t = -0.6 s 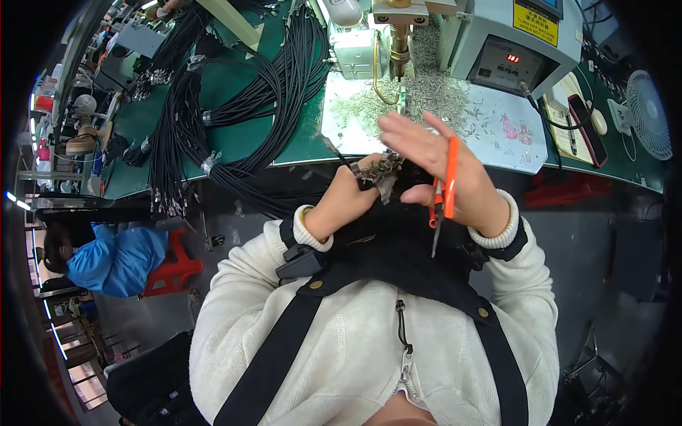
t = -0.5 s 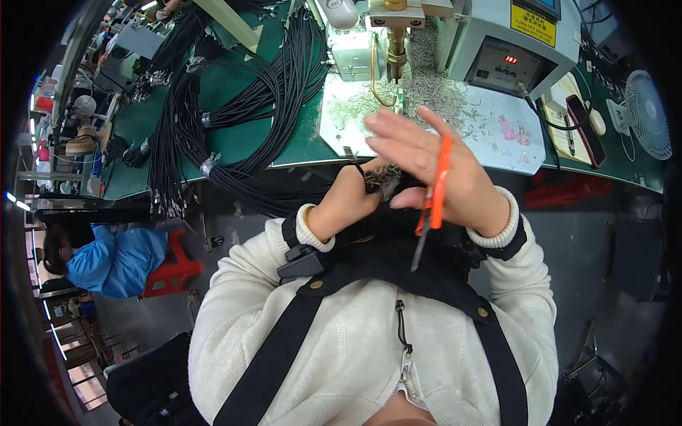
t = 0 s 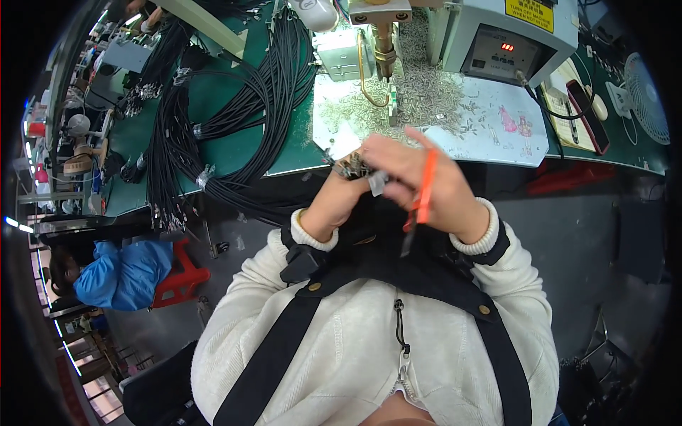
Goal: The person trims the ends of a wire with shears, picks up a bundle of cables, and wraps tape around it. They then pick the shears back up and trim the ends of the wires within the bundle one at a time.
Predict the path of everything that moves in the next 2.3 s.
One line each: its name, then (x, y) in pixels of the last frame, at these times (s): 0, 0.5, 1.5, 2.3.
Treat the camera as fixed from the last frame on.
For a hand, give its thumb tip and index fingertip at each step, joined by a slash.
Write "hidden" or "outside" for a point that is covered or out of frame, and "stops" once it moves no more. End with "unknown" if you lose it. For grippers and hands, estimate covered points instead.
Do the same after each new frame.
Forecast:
orange-handled shears: (419, 202) (418, 167) (392, 193) (429, 158)
bundle of black cables with metal connectors: (352, 166) (349, 161) (340, 150) (336, 158)
left hand: (382, 171)/(386, 157) (371, 180)/(379, 171) (366, 162)/(369, 157) (368, 168)/(365, 156)
right hand: (388, 190)/(372, 159) (393, 157)/(391, 153) (381, 164)/(383, 158) (392, 162)/(392, 162)

